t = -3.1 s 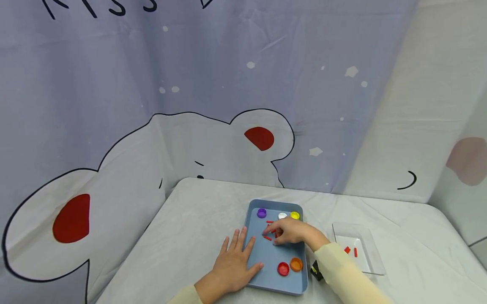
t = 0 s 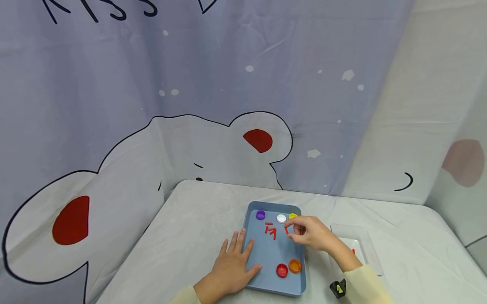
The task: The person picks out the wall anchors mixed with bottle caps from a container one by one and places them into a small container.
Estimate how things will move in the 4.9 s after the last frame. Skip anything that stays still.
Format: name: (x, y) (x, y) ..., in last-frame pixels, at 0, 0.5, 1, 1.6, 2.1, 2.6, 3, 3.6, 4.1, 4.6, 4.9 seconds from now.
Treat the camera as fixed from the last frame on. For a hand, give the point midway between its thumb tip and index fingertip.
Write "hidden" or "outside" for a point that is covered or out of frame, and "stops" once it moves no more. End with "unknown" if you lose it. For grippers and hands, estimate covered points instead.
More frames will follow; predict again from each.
red wall anchor: (287, 231) (302, 234) (319, 235) (343, 241) (357, 245) (356, 239) (351, 236) (339, 240) stops
right hand: (283, 232) (298, 233) (316, 236) (339, 242) (354, 245) (352, 239) (348, 233) (334, 227) (312, 226) (301, 226) (296, 227)

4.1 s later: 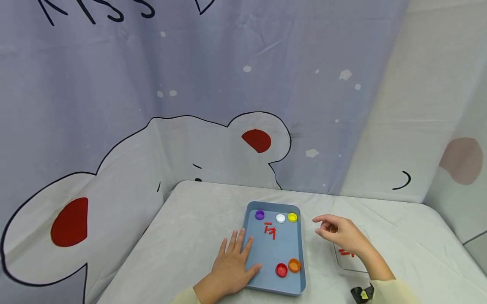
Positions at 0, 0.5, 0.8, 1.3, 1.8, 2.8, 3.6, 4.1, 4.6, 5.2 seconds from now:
right hand: (311, 225) (299, 225) (295, 226) (288, 226) (280, 227) (272, 235) stops

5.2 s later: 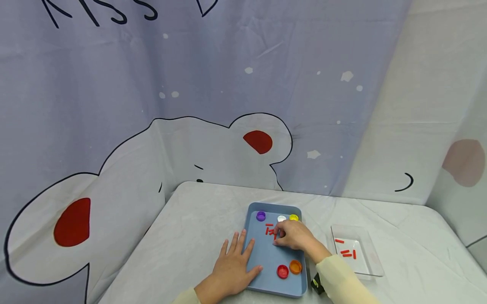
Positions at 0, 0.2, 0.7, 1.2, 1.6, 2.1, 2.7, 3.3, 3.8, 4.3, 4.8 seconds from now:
red wall anchor: (275, 237) (275, 237) (277, 236) (282, 233) (291, 234) (305, 233) (322, 234) (343, 237) (348, 238) (345, 246) (345, 246)
right hand: (272, 238) (272, 238) (275, 237) (279, 235) (287, 234) (301, 234) (318, 234) (339, 237) (344, 237) (342, 234) (322, 228)

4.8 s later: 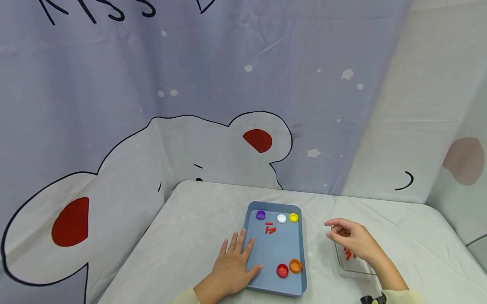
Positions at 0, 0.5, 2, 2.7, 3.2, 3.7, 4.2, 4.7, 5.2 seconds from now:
right hand: (322, 227) (303, 224) (273, 229) (272, 231) (270, 232) (269, 232) (268, 231) (275, 231) (273, 234)

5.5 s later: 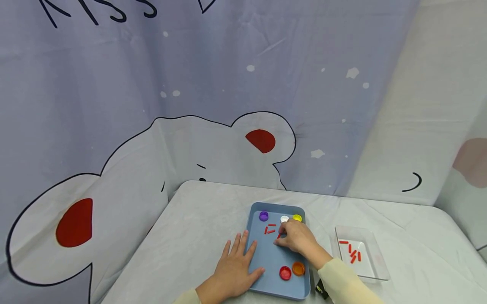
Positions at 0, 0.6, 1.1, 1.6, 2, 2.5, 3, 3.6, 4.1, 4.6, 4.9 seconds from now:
red wall anchor: (279, 236) (280, 234) (289, 233) (305, 235) (317, 238) (337, 239) (350, 241) (347, 255) stops
right hand: (275, 238) (276, 237) (284, 234) (299, 236) (312, 238) (331, 238) (344, 240) (347, 239) (330, 232) (307, 227) (297, 227)

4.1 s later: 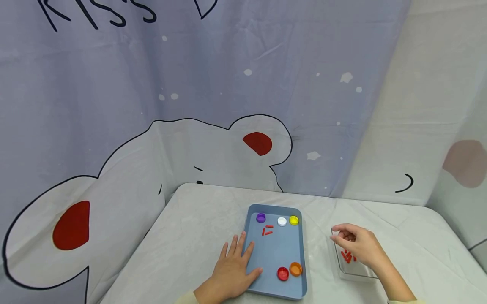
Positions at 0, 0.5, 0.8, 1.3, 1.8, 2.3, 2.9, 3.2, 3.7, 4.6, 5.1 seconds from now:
right hand: (327, 232) (304, 227) (294, 228) (282, 228) (271, 231) (270, 235) (268, 235) (267, 236) (269, 239) (265, 238) (264, 239)

